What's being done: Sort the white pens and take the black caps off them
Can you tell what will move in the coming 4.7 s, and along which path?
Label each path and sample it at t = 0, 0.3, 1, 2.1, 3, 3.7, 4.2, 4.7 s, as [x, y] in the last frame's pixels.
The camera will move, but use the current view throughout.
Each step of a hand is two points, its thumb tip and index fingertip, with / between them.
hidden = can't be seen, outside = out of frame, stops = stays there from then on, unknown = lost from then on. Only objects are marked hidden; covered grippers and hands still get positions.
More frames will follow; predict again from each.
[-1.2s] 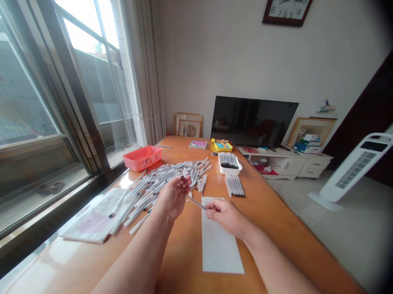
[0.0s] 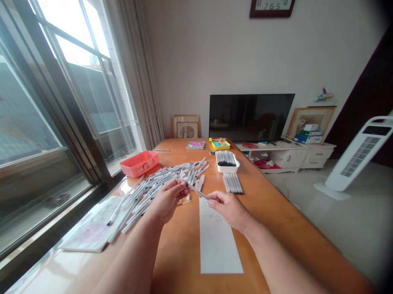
right hand: [208, 202]/[206, 203] [208, 203]/[207, 203] [210, 201]/[211, 205] [209, 197]/[210, 210] [209, 197]/[211, 212] [208, 198]/[210, 212] [208, 198]/[209, 212] [209, 197]/[205, 208]

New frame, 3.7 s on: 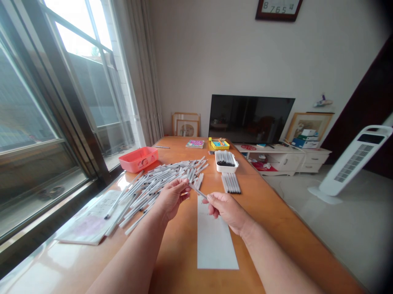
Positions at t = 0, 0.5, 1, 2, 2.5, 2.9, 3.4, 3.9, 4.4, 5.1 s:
white pen: [200, 193] [200, 193] [203, 197] [205, 198] [203, 219] [209, 208] [213, 203] [211, 196] [208, 186] [207, 185]
left hand: [189, 180]/[189, 183] [190, 180]/[189, 184] [190, 180]/[191, 182] [198, 184]/[201, 182] [216, 202]/[207, 189] [197, 192]/[195, 189] [177, 197]/[179, 197] [188, 185]/[188, 183] stops
right hand: [208, 195]/[209, 209] [208, 195]/[207, 209] [209, 195]/[204, 205] [208, 194]/[202, 202] [209, 192]/[208, 201] [215, 188]/[217, 194] [220, 186]/[222, 191] [222, 183]/[225, 187] [224, 181]/[226, 183] [223, 182]/[225, 183]

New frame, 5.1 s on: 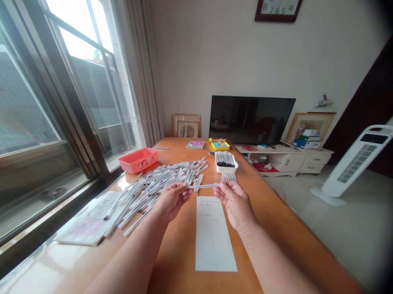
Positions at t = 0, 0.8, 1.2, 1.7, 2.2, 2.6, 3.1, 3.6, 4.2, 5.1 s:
white pen: [206, 186] [197, 193] [199, 193] [199, 194] [201, 192] [200, 193] [243, 179] [240, 184] stops
left hand: [189, 186]/[185, 186] [193, 183]/[193, 186] [196, 183]/[196, 187] [197, 183]/[197, 187] [188, 180]/[187, 185] [188, 180]/[188, 182] [184, 180]/[183, 181] [182, 179]/[180, 181] [174, 178]/[173, 179] [173, 194]/[173, 195]
right hand: [221, 183]/[223, 184] [202, 201]/[201, 199] [204, 201]/[200, 200] [204, 201]/[200, 200] [217, 193]/[215, 201] [215, 199]/[217, 205] [248, 185]/[248, 190] [242, 186]/[241, 191] [241, 187]/[241, 191] [240, 186]/[238, 186]

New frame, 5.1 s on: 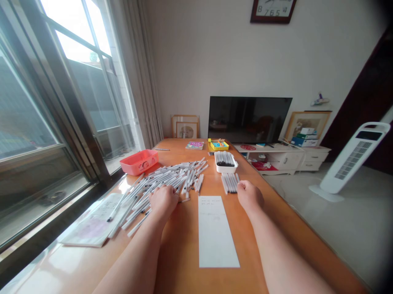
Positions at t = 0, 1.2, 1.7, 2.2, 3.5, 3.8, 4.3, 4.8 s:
white pen: hidden hidden [201, 181] [201, 181] [218, 190] [218, 193] stops
thin black pen refill: hidden hidden hidden [239, 178] [251, 176] stops
left hand: [175, 194]/[175, 195] [199, 192]/[197, 194] [200, 192]/[200, 195] [206, 188]/[205, 190] [209, 198]/[208, 202] [210, 200]/[209, 204] stops
right hand: [241, 184]/[238, 185] [234, 182]/[231, 185] [232, 181]/[228, 185] [233, 177]/[233, 184] [247, 174]/[243, 177] [247, 172]/[243, 175] [245, 173]/[242, 176] [243, 174]/[241, 177]

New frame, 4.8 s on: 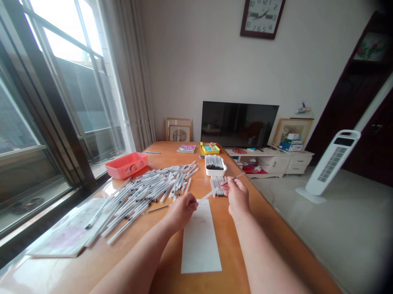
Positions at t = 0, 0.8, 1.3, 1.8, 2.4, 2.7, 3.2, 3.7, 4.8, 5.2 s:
white pen: [204, 198] [206, 194] [201, 187] [203, 185] [203, 185] [202, 185] [188, 196] stops
thin black pen refill: [233, 179] [221, 178] hidden hidden hidden hidden hidden hidden hidden hidden
left hand: [195, 206]/[195, 208] [198, 203]/[196, 207] [199, 197]/[195, 201] [167, 191]/[167, 191] [155, 201]/[156, 200] [160, 200]/[159, 200] [174, 186]/[172, 186] [177, 187]/[175, 188] stops
right hand: [229, 177]/[227, 181] [216, 180]/[212, 183] [201, 189]/[200, 194] [202, 189]/[201, 196] [203, 191]/[202, 197] [202, 192]/[200, 195] [194, 203]/[189, 201] [194, 203]/[189, 201] [193, 202]/[189, 205] [193, 201]/[191, 203]

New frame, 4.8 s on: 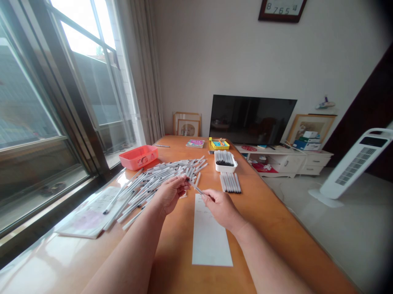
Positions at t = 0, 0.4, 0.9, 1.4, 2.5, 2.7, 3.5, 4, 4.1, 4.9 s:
white pen: [200, 191] [199, 190] [198, 191] [198, 191] [200, 190] [199, 191] [204, 197] [215, 185] [219, 184] [223, 185]
left hand: [188, 178]/[188, 179] [190, 180]/[188, 182] [189, 179]/[188, 182] [190, 180]/[190, 180] [190, 179]/[192, 178] [191, 179]/[192, 178] [191, 179]/[195, 180] [182, 173]/[182, 174] [181, 174]/[179, 174] [187, 193]/[182, 195]
right hand: [204, 196]/[199, 199] [204, 195]/[202, 197] [204, 193]/[204, 203] [204, 193]/[204, 204] [205, 192]/[204, 201] [201, 194]/[202, 200] [204, 194]/[200, 205] [217, 185]/[212, 188] [219, 183]/[216, 185] [222, 181]/[223, 185]

